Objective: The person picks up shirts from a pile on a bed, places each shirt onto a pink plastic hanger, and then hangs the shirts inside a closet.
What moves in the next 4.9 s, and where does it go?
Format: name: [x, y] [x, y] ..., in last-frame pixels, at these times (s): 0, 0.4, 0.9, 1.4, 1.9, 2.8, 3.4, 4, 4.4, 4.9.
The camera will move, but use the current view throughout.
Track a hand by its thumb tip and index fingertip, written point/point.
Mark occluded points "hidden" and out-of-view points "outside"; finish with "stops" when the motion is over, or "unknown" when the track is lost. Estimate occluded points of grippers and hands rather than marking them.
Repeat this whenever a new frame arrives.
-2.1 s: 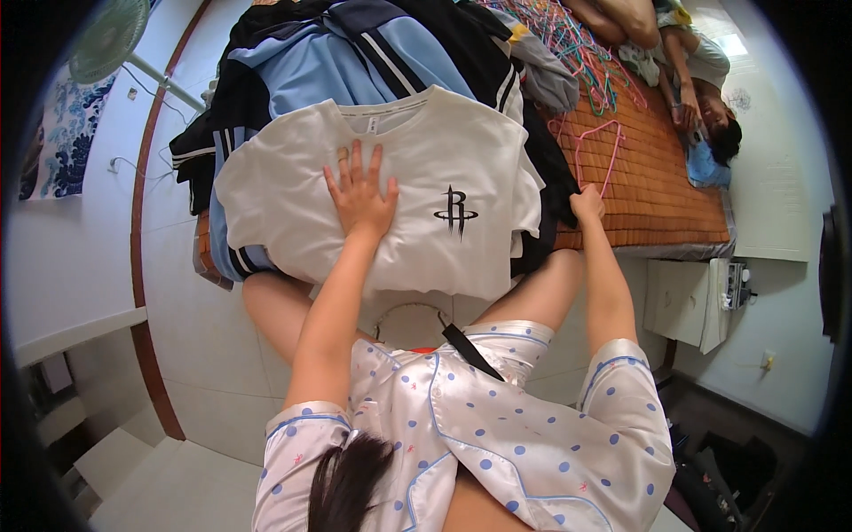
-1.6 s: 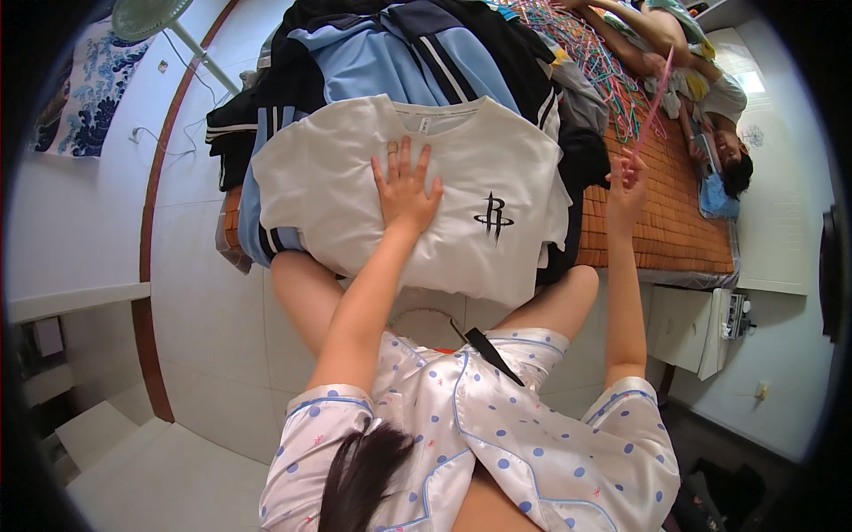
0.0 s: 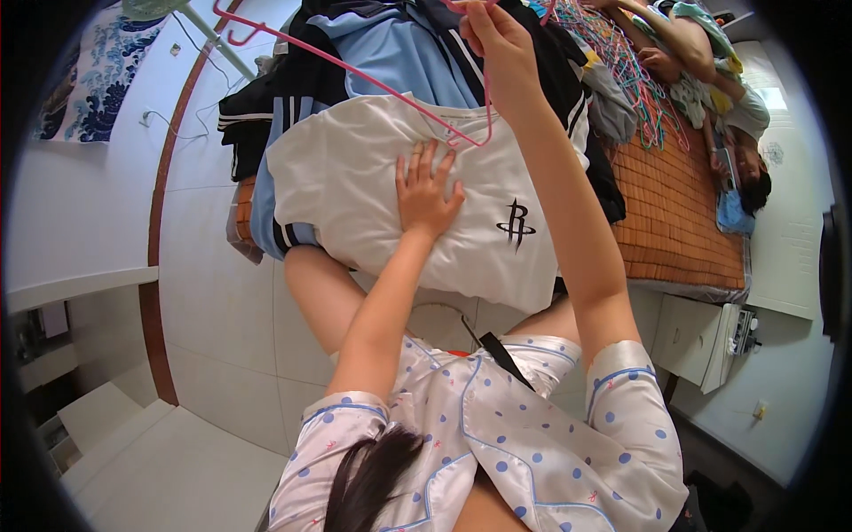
white T-shirt with black logo: [439, 202] [439, 202] [441, 202] [440, 202] [438, 207] [442, 221] [445, 231] [447, 232] [445, 233] [440, 236]
pink plastic hanger: [399, 47] [401, 49] [413, 53] [461, 69] [465, 106] [490, 142] [509, 157] [532, 169] [518, 181] [522, 210]
left hand: [457, 182]/[452, 153] [458, 182]/[453, 153] [459, 183]/[452, 157] [459, 183]/[453, 158] [454, 179]/[443, 155] [397, 131]/[396, 125] [364, 145]/[356, 153] [388, 159]/[378, 158] [362, 160]/[345, 160] [346, 154]/[327, 142]
right hand: [474, 5]/[451, 11] [449, 12]/[433, 14] [462, 13]/[444, 13] [505, 29]/[489, 37] [497, 70]/[497, 88] [543, 123]/[536, 138] [580, 154]/[585, 179] [602, 162]/[606, 192] [592, 178]/[597, 204] [589, 220]/[596, 240]

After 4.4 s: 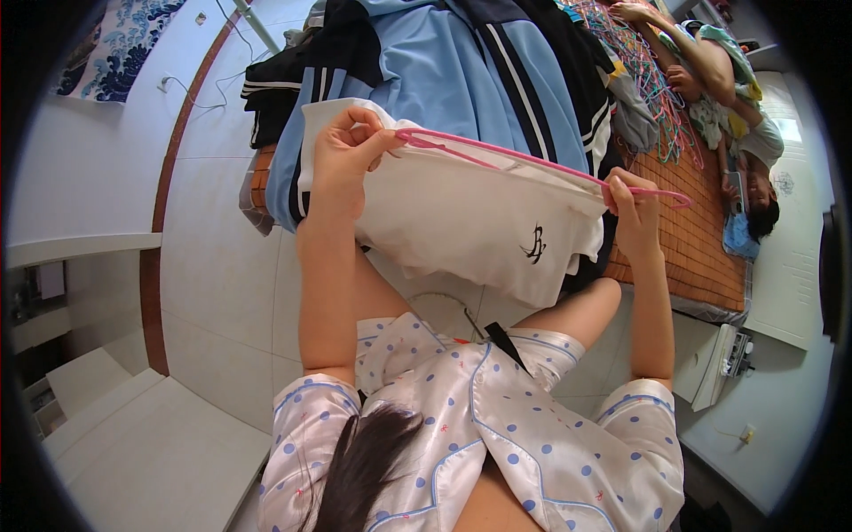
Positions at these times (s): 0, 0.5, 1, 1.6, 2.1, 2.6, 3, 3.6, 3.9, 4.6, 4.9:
white T-shirt with black logo: [463, 219] [460, 221] [450, 222] [471, 239] [480, 240] [474, 228] [476, 227] [477, 238] [476, 230] [482, 207] [481, 207]
pink plastic hanger: [549, 170] [552, 196] [548, 216] [535, 172] [530, 154] [469, 115] [484, 120] [532, 152] [533, 152] [611, 115] [585, 105]
left hand: [398, 133]/[382, 130] [385, 123]/[368, 109] [366, 139]/[369, 123] [398, 141]/[388, 128] [427, 153]/[419, 145] [362, 141]/[358, 131] [369, 144]/[365, 132] [411, 150]/[422, 134] [386, 117]/[396, 111] [301, 231]/[301, 229] [282, 206]/[267, 180]
right hand: [615, 178]/[617, 204] [610, 217]/[614, 238] [610, 244]/[616, 260] [574, 164]/[574, 170] [552, 142]/[549, 136] [595, 165]/[583, 154] [621, 157]/[605, 155] [560, 147]/[553, 133] [553, 153]/[549, 140] [637, 115]/[638, 103] [611, 105]/[613, 89]

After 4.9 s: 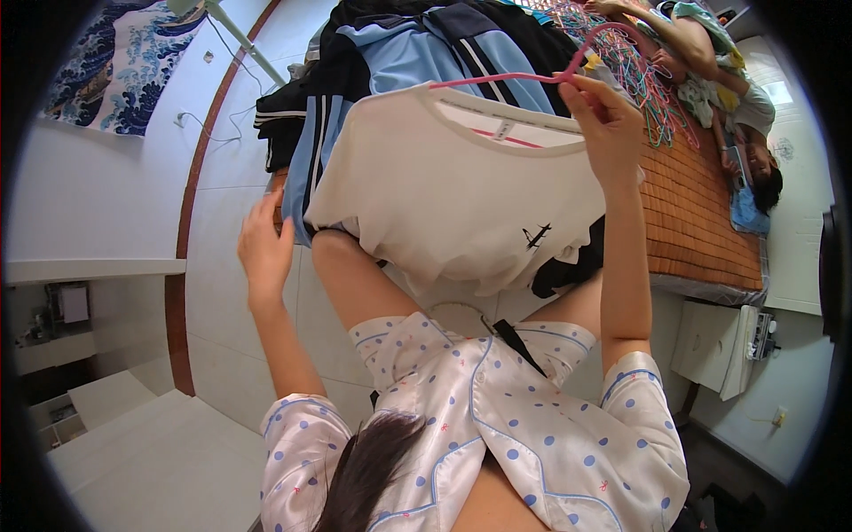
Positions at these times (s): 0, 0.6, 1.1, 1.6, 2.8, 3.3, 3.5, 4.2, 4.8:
white T-shirt with black logo: [459, 197] [450, 204] [431, 188] [428, 210] [676, 82] [783, 174] hidden hidden hidden
pink plastic hanger: [543, 93] [389, 101] [336, 81] [384, 102] [720, 26] [779, 101] hidden hidden hidden
left hand: [295, 217]/[281, 195] [316, 147]/[316, 135] [272, 142]/[272, 129] [296, 157]/[299, 138] outside outside unknown
right hand: [566, 88]/[567, 74] [550, 162]/[549, 139] [609, 243]/[609, 243] [610, 191]/[612, 173] [781, 147]/[783, 121] unknown

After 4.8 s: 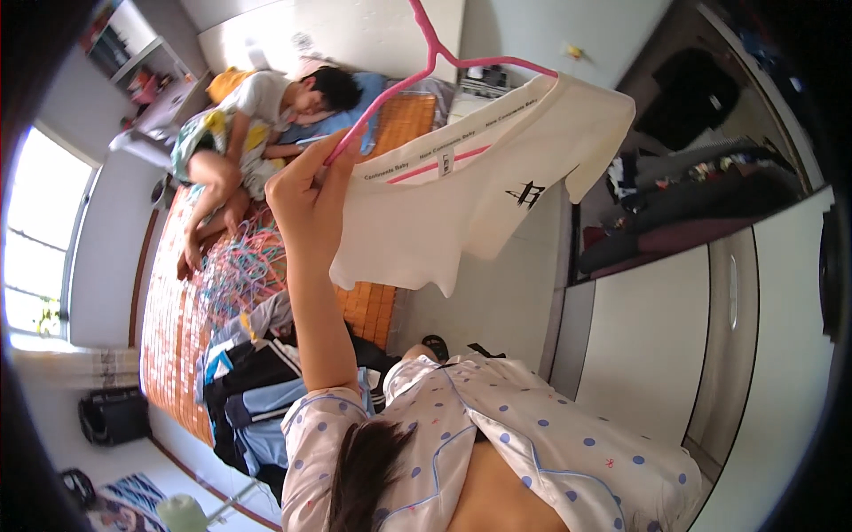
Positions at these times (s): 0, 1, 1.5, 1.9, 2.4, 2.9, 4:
white T-shirt with black logo: [459, 206] [597, 103] [667, 97] [674, 85] [681, 71] [681, 58] [672, 86]
pink plastic hanger: [437, 82] [630, 56] [674, 51] [691, 60] [702, 60] [710, 50] [709, 58]
left hand: [350, 145]/[348, 131] [580, 34]/[579, 32] [640, 31]/[637, 30] [663, 41]/[660, 39] [683, 48]/[683, 43] [679, 39]/[679, 39] [623, 99]/[622, 93]
right hand: [561, 348]/[563, 339] [543, 323]/[560, 312] [601, 295]/[596, 301] [703, 107]/[711, 98] [702, 53]/[703, 55] [713, 47]/[711, 48] [678, 104]/[686, 104]

